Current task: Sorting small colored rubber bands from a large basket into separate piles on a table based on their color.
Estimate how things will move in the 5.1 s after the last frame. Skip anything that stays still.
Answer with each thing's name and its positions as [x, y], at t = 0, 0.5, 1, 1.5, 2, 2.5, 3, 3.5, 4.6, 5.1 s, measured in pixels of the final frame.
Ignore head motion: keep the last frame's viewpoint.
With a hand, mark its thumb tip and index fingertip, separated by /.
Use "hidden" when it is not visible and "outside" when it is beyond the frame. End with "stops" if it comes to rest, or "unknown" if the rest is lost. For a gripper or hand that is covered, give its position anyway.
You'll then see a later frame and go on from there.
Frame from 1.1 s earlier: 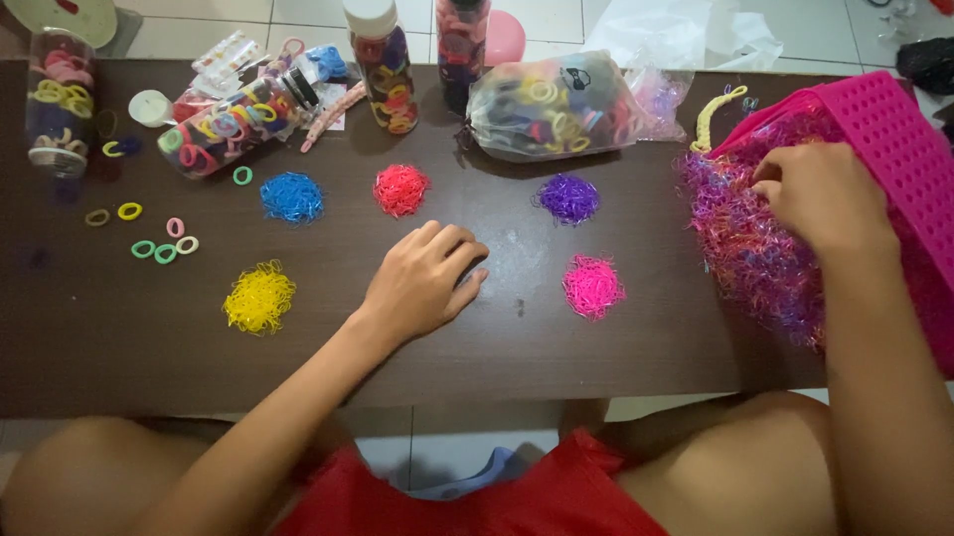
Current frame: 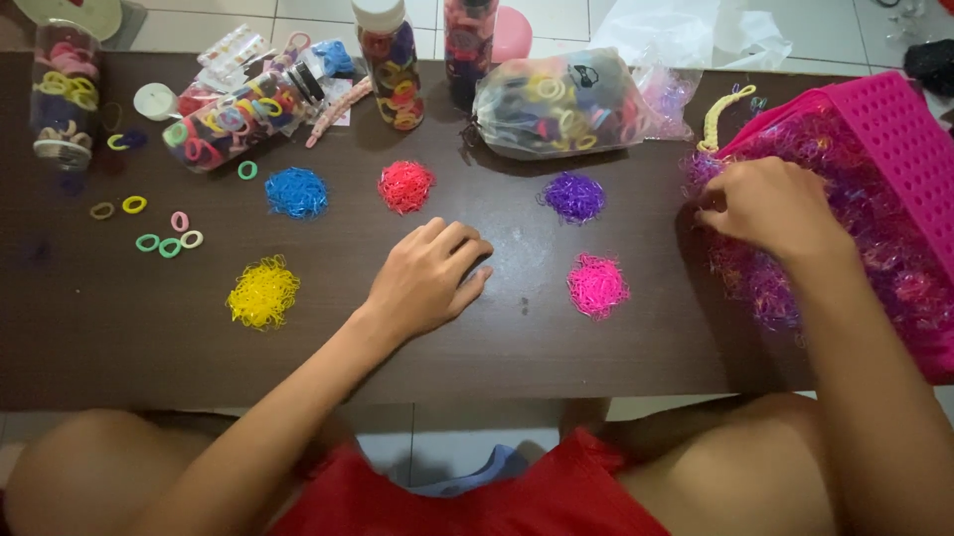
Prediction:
small purple rubber band: hidden hidden hidden hidden [680, 212] [623, 192] hidden hidden hidden hidden
small pink rubber band: hidden hidden hidden hidden hidden hidden hidden [667, 223] [634, 236] hidden
right hand: [697, 220]/[709, 201] [712, 194]/[711, 198] [696, 197]/[693, 199] [710, 189]/[711, 184] [682, 223]/[689, 210] [629, 202]/[636, 193] [714, 196]/[708, 181] [671, 226]/[682, 212] [647, 240]/[641, 238] [673, 213]/[680, 202]

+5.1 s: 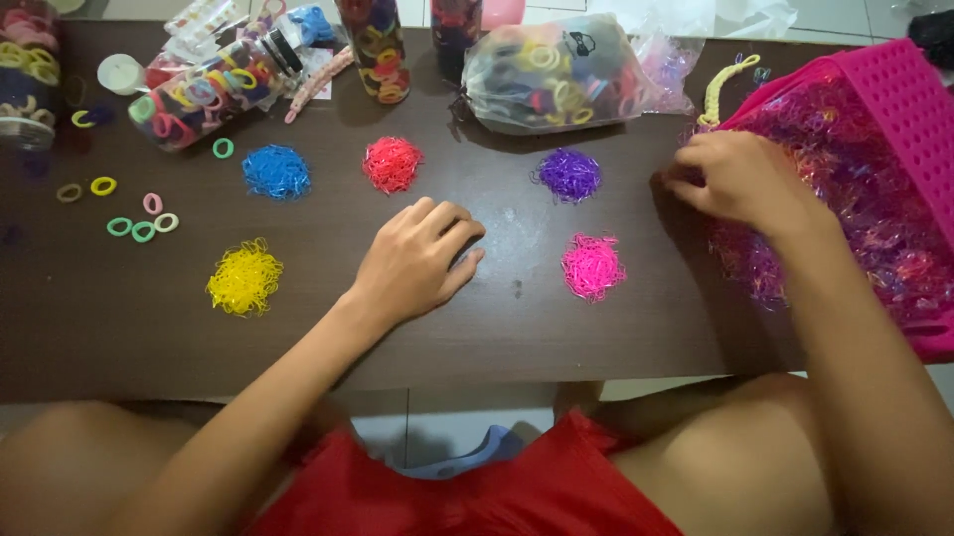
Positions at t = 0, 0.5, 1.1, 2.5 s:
right hand: [671, 189]/[679, 178] [742, 174]/[740, 163] [693, 192]/[720, 179] [709, 176]/[710, 176]

